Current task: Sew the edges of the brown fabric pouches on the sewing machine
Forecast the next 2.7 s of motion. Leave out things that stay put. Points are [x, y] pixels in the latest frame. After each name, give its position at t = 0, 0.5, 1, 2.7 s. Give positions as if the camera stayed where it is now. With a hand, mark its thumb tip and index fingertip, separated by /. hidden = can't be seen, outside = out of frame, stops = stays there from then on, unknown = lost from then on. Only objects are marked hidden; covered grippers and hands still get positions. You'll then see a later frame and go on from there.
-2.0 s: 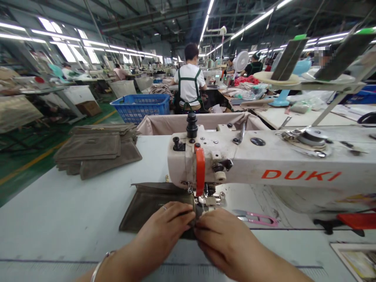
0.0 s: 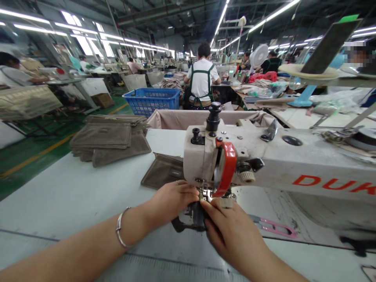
brown fabric pouch: [172, 175] [171, 173] [168, 240] [176, 236]
left hand: [195, 199]/[201, 200] [195, 190]/[198, 192] [197, 213]/[205, 207] outside
right hand: [210, 221]/[201, 202] [210, 220]/[201, 202] [213, 222]/[201, 206] outside

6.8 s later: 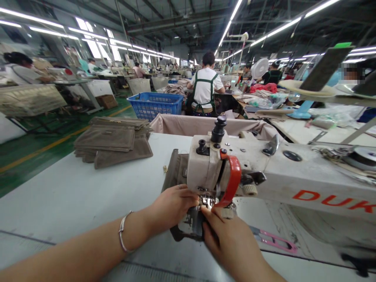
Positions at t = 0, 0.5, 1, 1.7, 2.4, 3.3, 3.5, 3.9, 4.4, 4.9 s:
brown fabric pouch: [180, 177] [180, 174] [166, 230] [166, 229] [171, 196] [172, 194] [173, 192] [173, 186] stops
left hand: [194, 204]/[200, 208] [193, 199]/[198, 205] [196, 264]/[197, 235] [190, 263]/[207, 249] [195, 226]/[205, 214] [201, 217]/[203, 219] [201, 215]/[203, 218] [201, 202]/[203, 205] stops
right hand: [210, 224]/[201, 208] [209, 223]/[201, 208] [215, 227]/[203, 219] [217, 235]/[201, 226] [217, 228]/[200, 209] [209, 223]/[202, 221] [209, 220]/[203, 219] [212, 210]/[203, 205] stops

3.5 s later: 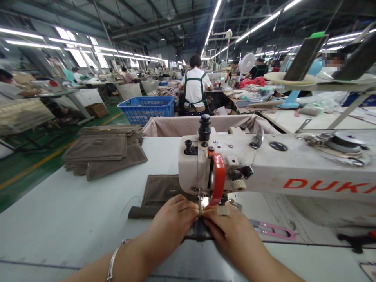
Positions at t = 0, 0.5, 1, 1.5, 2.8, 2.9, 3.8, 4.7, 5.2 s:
brown fabric pouch: [170, 196] [170, 189] [170, 190] [170, 188] hidden hidden hidden hidden hidden
brown fabric pouch: [97, 146] [97, 146] [97, 146] [97, 146] [97, 146] [97, 146] [149, 239] outside outside
left hand: [200, 216]/[202, 218] [199, 202]/[202, 205] stops
right hand: [209, 219]/[202, 219] [211, 209]/[201, 205] stops

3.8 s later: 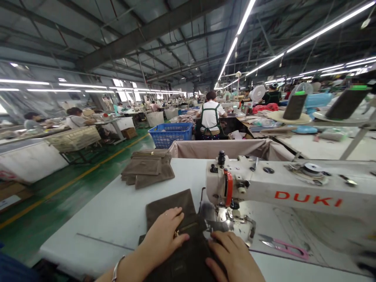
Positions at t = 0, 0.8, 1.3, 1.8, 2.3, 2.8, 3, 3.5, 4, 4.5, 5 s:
brown fabric pouch: [179, 239] [208, 269] [206, 272] [186, 221] [191, 222] [191, 222] [191, 221] [193, 221] [192, 220] [192, 213] [194, 210]
left hand: [185, 238]/[185, 217] [204, 252]/[204, 243] [202, 253]/[198, 251] [206, 205]/[205, 200] [211, 222]/[219, 217] [212, 221]/[222, 217] [212, 220]/[220, 216] [217, 253]/[220, 223] [211, 235]/[223, 228] [215, 233]/[225, 231] [215, 234]/[222, 235]

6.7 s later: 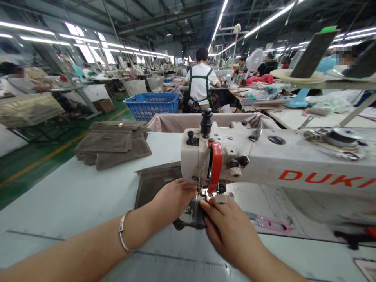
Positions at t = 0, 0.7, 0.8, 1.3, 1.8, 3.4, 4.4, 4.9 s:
brown fabric pouch: [164, 186] [169, 234] [168, 234] [171, 241] [171, 241] [177, 206] [180, 175] [181, 168]
left hand: [194, 194]/[197, 196] [169, 209]/[168, 191] [160, 215]/[152, 206] [145, 252]/[143, 218] outside [191, 256]/[203, 259] [194, 203]/[202, 204] [193, 192]/[198, 197]
right hand: [209, 217]/[200, 204] [210, 225]/[202, 221] [206, 233]/[197, 228] [187, 272]/[199, 270] outside [207, 255]/[198, 251] [208, 217]/[200, 201] [208, 213]/[200, 200]

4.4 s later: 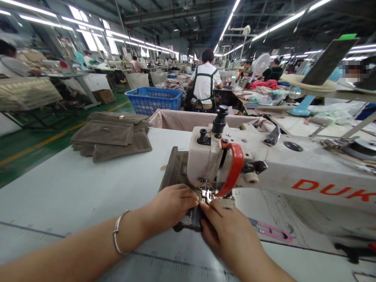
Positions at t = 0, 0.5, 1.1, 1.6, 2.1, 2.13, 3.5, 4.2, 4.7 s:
brown fabric pouch: [180, 174] [182, 167] [162, 206] [165, 228] [168, 207] [169, 205] [172, 189] [172, 182] [172, 182]
left hand: [194, 204]/[202, 206] [193, 193]/[198, 198] [188, 226]/[188, 212] [192, 259]/[206, 240] [194, 231]/[205, 217] [194, 229]/[205, 216] [198, 208]/[203, 209] [197, 200]/[201, 200] [196, 199]/[200, 199]
right hand: [207, 220]/[200, 203] [207, 216]/[200, 201] [213, 219]/[202, 211] [215, 226]/[200, 220] [214, 222]/[200, 208] [214, 222]/[200, 207] [209, 215]/[202, 214] [210, 203]/[205, 206] [210, 203]/[203, 202]

